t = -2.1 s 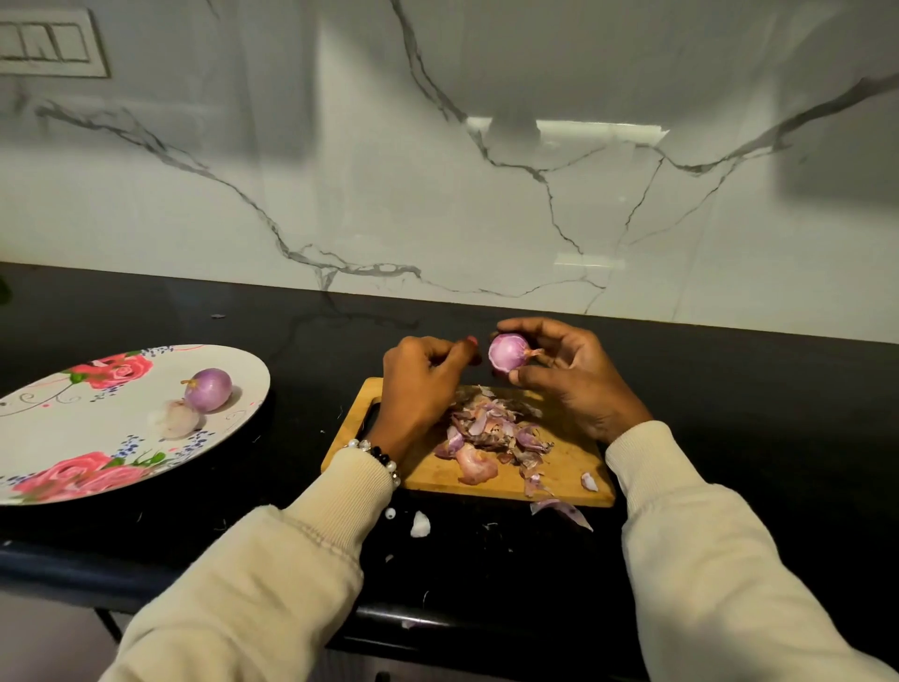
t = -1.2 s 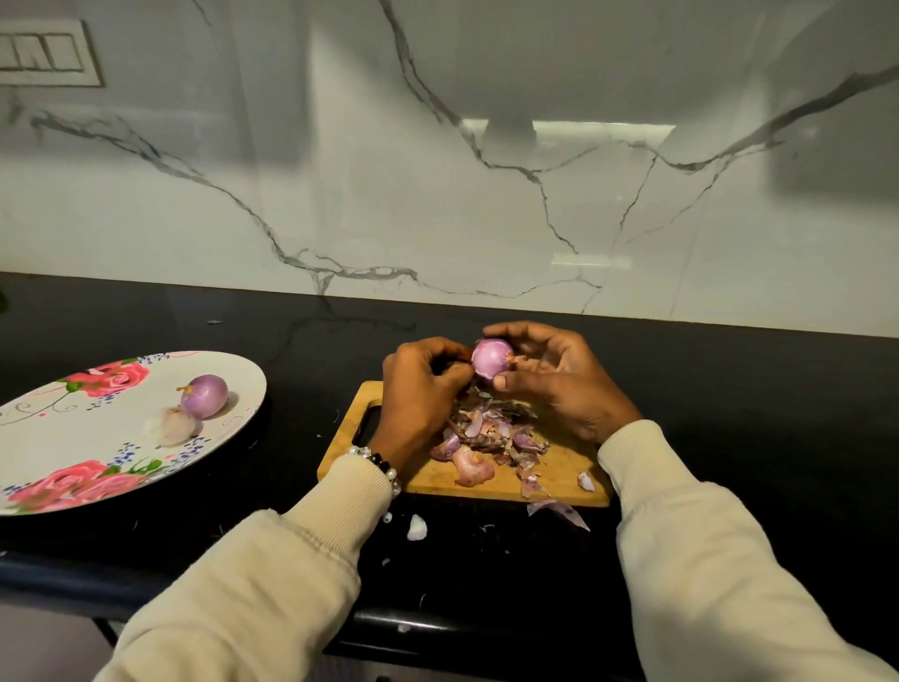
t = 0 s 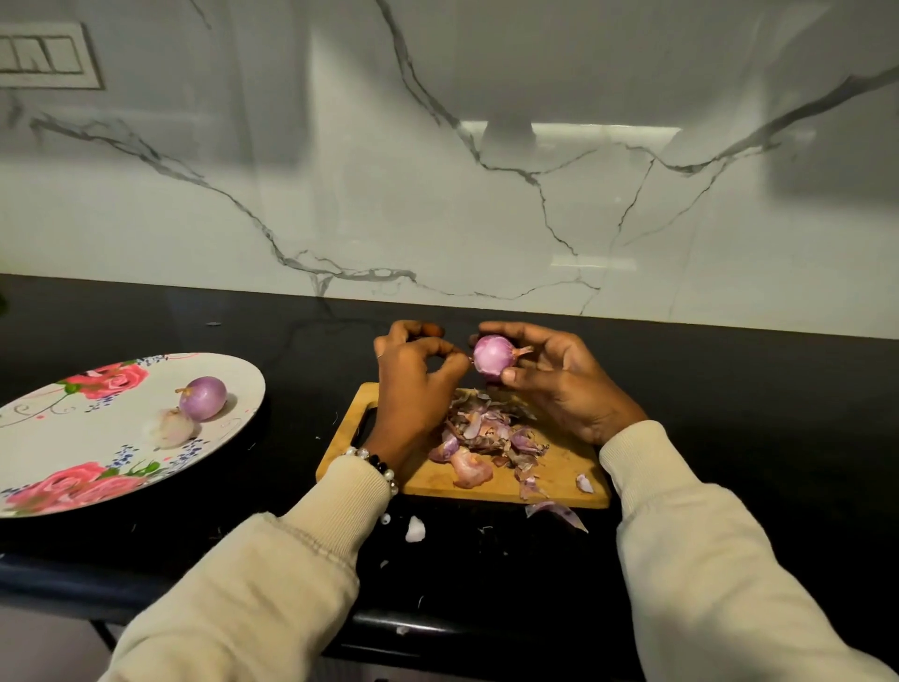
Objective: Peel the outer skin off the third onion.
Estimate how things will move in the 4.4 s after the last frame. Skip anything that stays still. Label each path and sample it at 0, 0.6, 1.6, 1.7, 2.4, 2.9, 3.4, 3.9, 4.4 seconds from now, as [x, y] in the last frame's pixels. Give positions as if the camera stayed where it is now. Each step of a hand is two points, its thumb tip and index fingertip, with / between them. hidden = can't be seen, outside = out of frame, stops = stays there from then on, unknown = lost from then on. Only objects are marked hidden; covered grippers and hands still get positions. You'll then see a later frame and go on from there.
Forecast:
small red onion: [493, 354] [508, 344] [493, 342] [491, 348] [494, 365] [483, 366] [492, 352] [489, 361] [479, 362]
left hand: [458, 354]/[463, 358] [483, 350]/[480, 349] [451, 340]/[467, 370] [461, 329]/[469, 363] [481, 370]/[485, 355] [464, 367]/[469, 357] [446, 356]/[460, 353] [465, 355]/[473, 358] [448, 354]/[459, 369]
right hand: [495, 380]/[483, 333] [507, 374]/[497, 322] [491, 371]/[490, 313] [491, 375]/[491, 314] [495, 380]/[486, 342] [484, 386]/[479, 341] [496, 375]/[493, 329] [489, 385]/[487, 337] [482, 389]/[478, 337]

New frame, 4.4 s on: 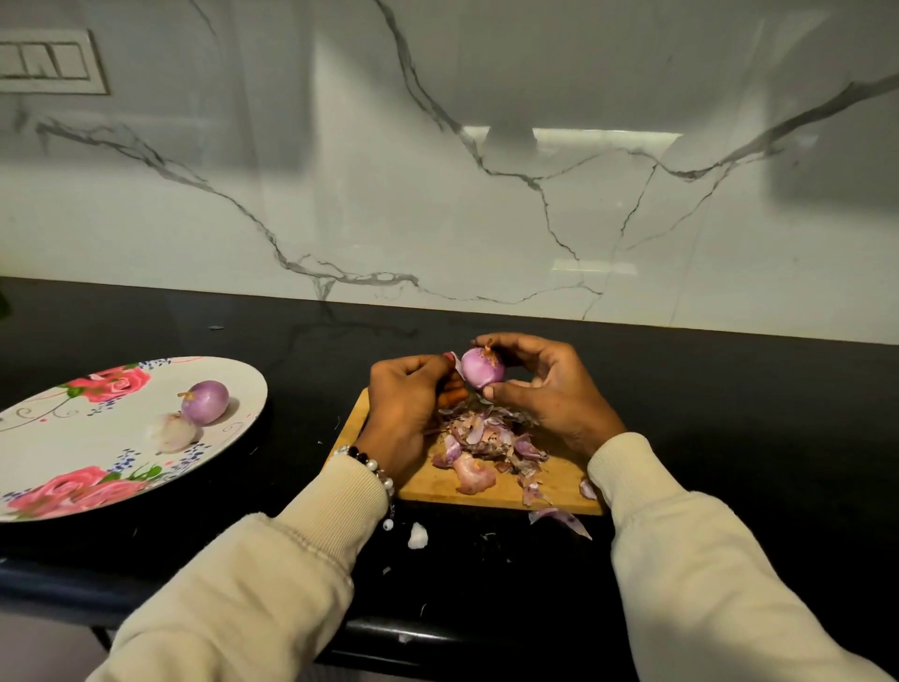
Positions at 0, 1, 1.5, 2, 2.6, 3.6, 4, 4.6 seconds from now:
small red onion: [482, 367] [507, 333] [507, 343] [496, 361] [486, 373] [497, 345] [496, 355] [488, 354]
left hand: [451, 359]/[462, 374] [426, 359]/[435, 363] [463, 341]/[466, 349] [466, 354]/[477, 352] [462, 368]/[469, 363] [449, 358]/[459, 350] [472, 357]/[480, 359] [455, 368]/[473, 366]
right hand: [485, 393]/[481, 342] [509, 361]/[509, 315] [512, 362]/[512, 305] [497, 381]/[490, 337] [484, 402]/[476, 349] [497, 375]/[498, 323] [499, 385]/[491, 331] [490, 379]/[483, 331]

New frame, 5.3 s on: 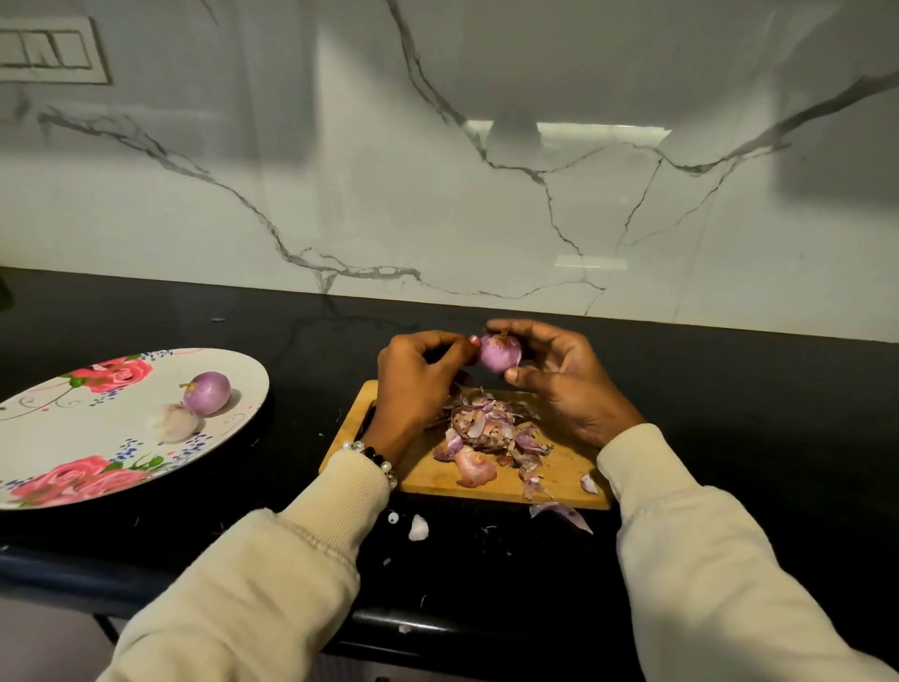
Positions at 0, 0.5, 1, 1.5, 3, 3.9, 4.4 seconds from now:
small red onion: [500, 352] [490, 365] [480, 364] [480, 350] [483, 351] [505, 330] [497, 357]
left hand: [471, 342]/[476, 344] [467, 361]/[476, 355] [455, 357]/[461, 353] [435, 359]/[450, 366] [453, 354]/[467, 356] [466, 343]/[470, 349] [472, 350]/[480, 346]
right hand: [503, 378]/[492, 327] [495, 390]/[478, 342] [480, 388]/[465, 338] [483, 380]/[476, 326] [489, 373]/[481, 325] [511, 350]/[507, 306] [507, 379]/[489, 334]

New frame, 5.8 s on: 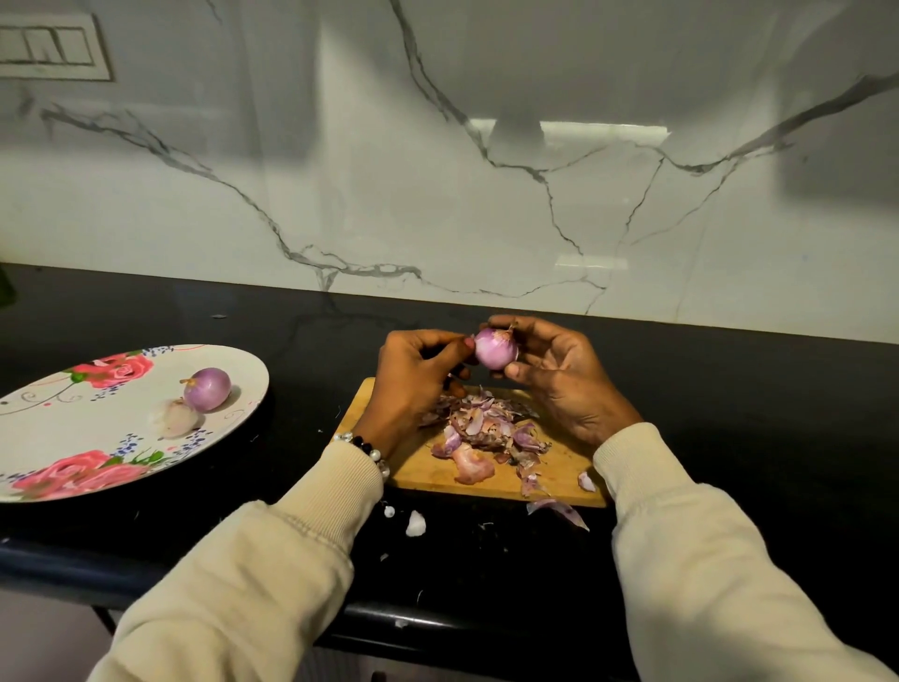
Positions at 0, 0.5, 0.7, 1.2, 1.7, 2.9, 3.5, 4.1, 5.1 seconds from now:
small red onion: [496, 347] [489, 355] [487, 349] [496, 338] [505, 337] [488, 366] [485, 361] [480, 356] [503, 326]
left hand: [467, 344]/[477, 347] [462, 353]/[470, 353] [455, 351]/[467, 354] [449, 348]/[461, 364] [470, 342]/[460, 360] [472, 359]/[468, 353] [461, 350]/[457, 350] [450, 333]/[462, 339] [477, 336]/[479, 331]
right hand: [500, 374]/[493, 323] [496, 379]/[482, 331] [494, 373]/[485, 325] [504, 363]/[495, 316] [510, 364]/[507, 316] [494, 386]/[474, 342] [486, 386]/[473, 337] [486, 382]/[477, 333] [516, 340]/[502, 306]

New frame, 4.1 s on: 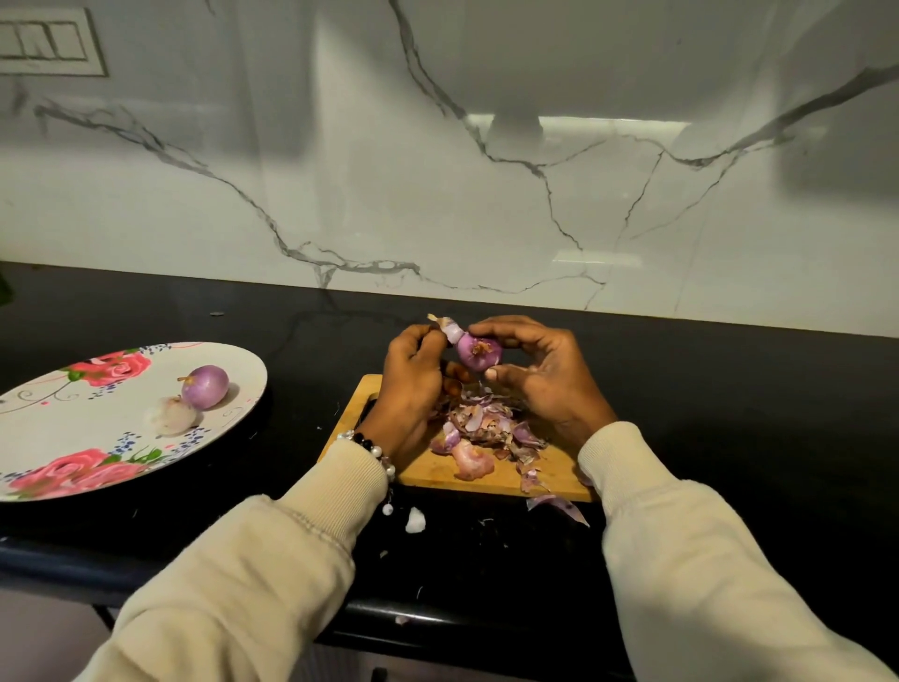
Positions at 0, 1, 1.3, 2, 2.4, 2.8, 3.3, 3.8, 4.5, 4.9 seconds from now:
small red onion: [479, 352] [502, 322] [492, 330] [488, 350] [499, 361] [493, 360] [489, 346] [530, 312] [501, 345] [501, 354]
left hand: [449, 329]/[461, 335] [476, 332]/[478, 327] [475, 341]/[468, 331] [460, 332]/[465, 320] [473, 351]/[478, 339] [468, 355]/[472, 345] [442, 344]/[452, 350] [423, 331]/[437, 338] [476, 333]/[479, 316] [484, 349]/[481, 329]
right hand: [486, 378]/[475, 328] [515, 336]/[501, 302] [503, 342]/[493, 310] [494, 374]/[485, 330] [484, 384]/[490, 347] [479, 387]/[491, 345] [480, 376]/[499, 332] [531, 331]/[543, 294] [493, 369]/[499, 317] [489, 381]/[487, 334]

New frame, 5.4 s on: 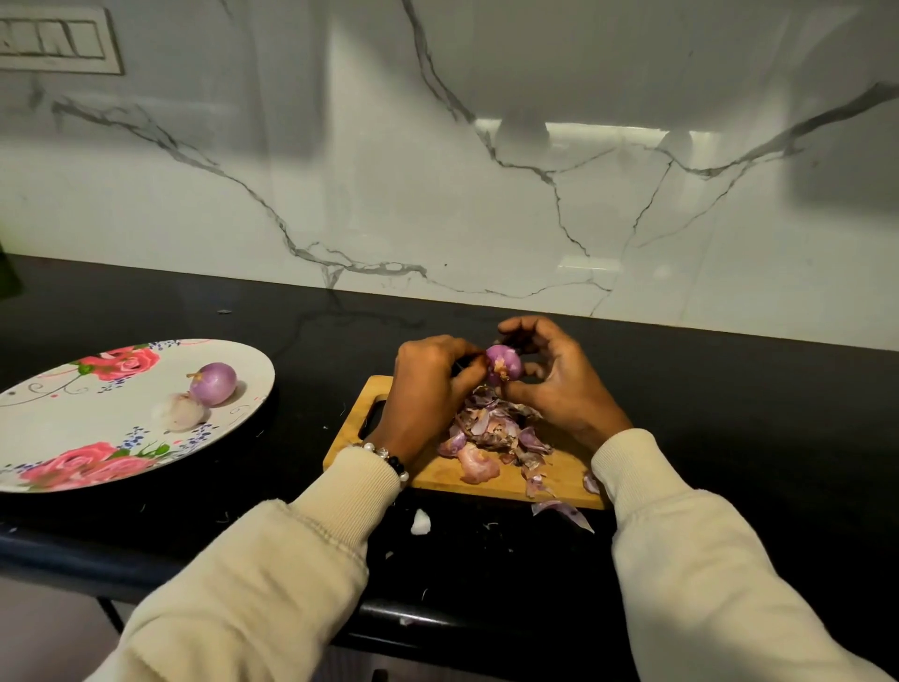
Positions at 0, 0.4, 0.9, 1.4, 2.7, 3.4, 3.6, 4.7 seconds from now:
left hand: [481, 358]/[483, 349] [470, 343]/[479, 339] [474, 351]/[480, 340] [475, 359]/[477, 353] [477, 367]/[484, 370] stops

